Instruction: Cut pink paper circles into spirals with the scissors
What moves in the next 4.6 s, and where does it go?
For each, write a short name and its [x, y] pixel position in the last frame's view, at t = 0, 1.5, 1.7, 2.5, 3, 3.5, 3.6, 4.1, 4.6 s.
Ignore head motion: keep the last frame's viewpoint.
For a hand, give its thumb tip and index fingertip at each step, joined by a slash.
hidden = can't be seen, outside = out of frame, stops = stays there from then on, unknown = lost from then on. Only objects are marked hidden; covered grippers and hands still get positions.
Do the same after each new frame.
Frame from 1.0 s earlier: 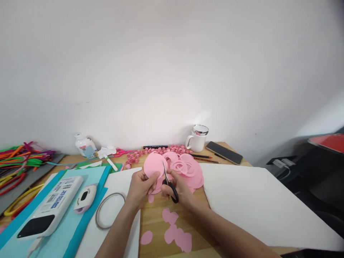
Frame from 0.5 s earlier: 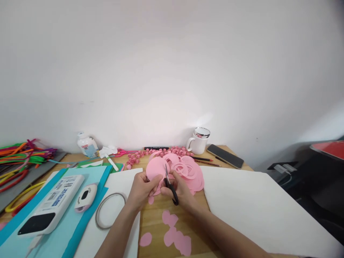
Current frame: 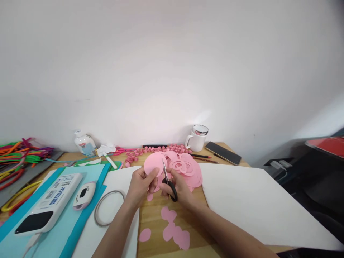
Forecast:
right hand: [158, 187]/[161, 174] [159, 186]/[162, 174] [159, 186]/[161, 174] [158, 189]/[161, 181] [156, 192]/[158, 185] [157, 192]/[159, 185] [157, 191]/[159, 185] [156, 195]/[160, 187] [157, 190]/[160, 184]

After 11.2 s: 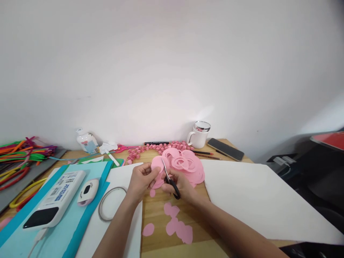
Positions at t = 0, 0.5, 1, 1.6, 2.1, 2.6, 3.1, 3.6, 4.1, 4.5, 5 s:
left hand: [161, 168]/[155, 176] [159, 165]/[154, 171] [160, 165]/[156, 176] [163, 169]/[158, 178] [160, 165]/[155, 171] [160, 164]/[157, 177] [165, 171]/[158, 182] [161, 167]/[159, 174] [156, 162]/[155, 168] [162, 166]/[158, 177] [160, 165]/[159, 171]

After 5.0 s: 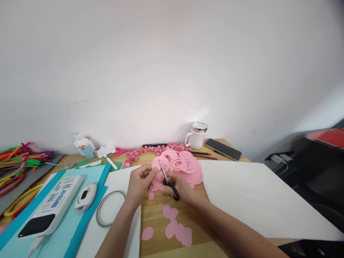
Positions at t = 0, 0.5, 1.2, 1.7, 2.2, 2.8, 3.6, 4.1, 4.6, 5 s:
black-handled scissors: [167, 181] [167, 182] [168, 183] [180, 168] [172, 175] [172, 173] [170, 176] [169, 181] stops
pink paper circle: [156, 165] [155, 163] [157, 167] [161, 176] [158, 179] [158, 179] [158, 179] hidden hidden hidden
pink paper circle: hidden hidden hidden hidden hidden [157, 178] [147, 158] [152, 161] [152, 162] [155, 163]
left hand: [158, 168]/[157, 173] [154, 164]/[153, 172] [161, 169]/[156, 180] [159, 173]/[159, 178] [155, 185]/[159, 174] [149, 180]/[154, 181] [155, 164]/[157, 177] [161, 170]/[160, 181] [161, 170]/[160, 183] [163, 172]/[159, 188]
right hand: [157, 192]/[160, 186] [156, 191]/[162, 188] [158, 195]/[161, 187] [170, 165]/[173, 171] [161, 178]/[165, 171] [163, 175]/[166, 170] [160, 183]/[164, 176] [158, 193]/[162, 183] [157, 190]/[163, 186] [159, 189]/[166, 183]

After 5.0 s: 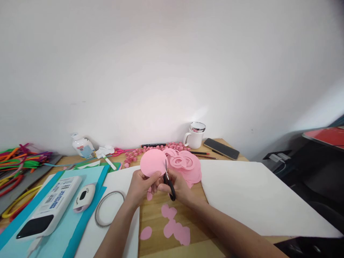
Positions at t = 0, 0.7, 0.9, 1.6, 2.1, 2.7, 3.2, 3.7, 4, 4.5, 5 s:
left hand: [162, 172]/[158, 188] [159, 170]/[153, 186] [161, 174]/[153, 188] [159, 171]/[150, 182] [161, 172]/[155, 186] [160, 172]/[151, 185] [158, 168]/[152, 180] [160, 171]/[152, 180] [156, 167]/[149, 177] [159, 172]/[150, 186] [158, 172]/[148, 185]
right hand: [157, 189]/[165, 183] [155, 188]/[162, 186] [157, 189]/[165, 182] [157, 185]/[163, 183] [156, 189]/[162, 179] [158, 184]/[163, 172] [158, 185]/[161, 173] [158, 182]/[164, 170] [159, 182]/[163, 170] [156, 189]/[162, 171] [157, 186]/[162, 172]

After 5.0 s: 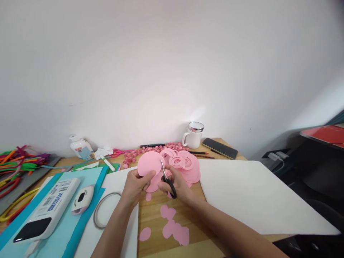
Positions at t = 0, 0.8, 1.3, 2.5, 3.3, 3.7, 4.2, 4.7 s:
left hand: [156, 172]/[146, 186] [158, 173]/[149, 187] [159, 174]/[147, 187] [159, 173]/[150, 183] [154, 169]/[149, 176] [157, 171]/[149, 181] [157, 172]/[148, 182] [154, 167]/[150, 175]

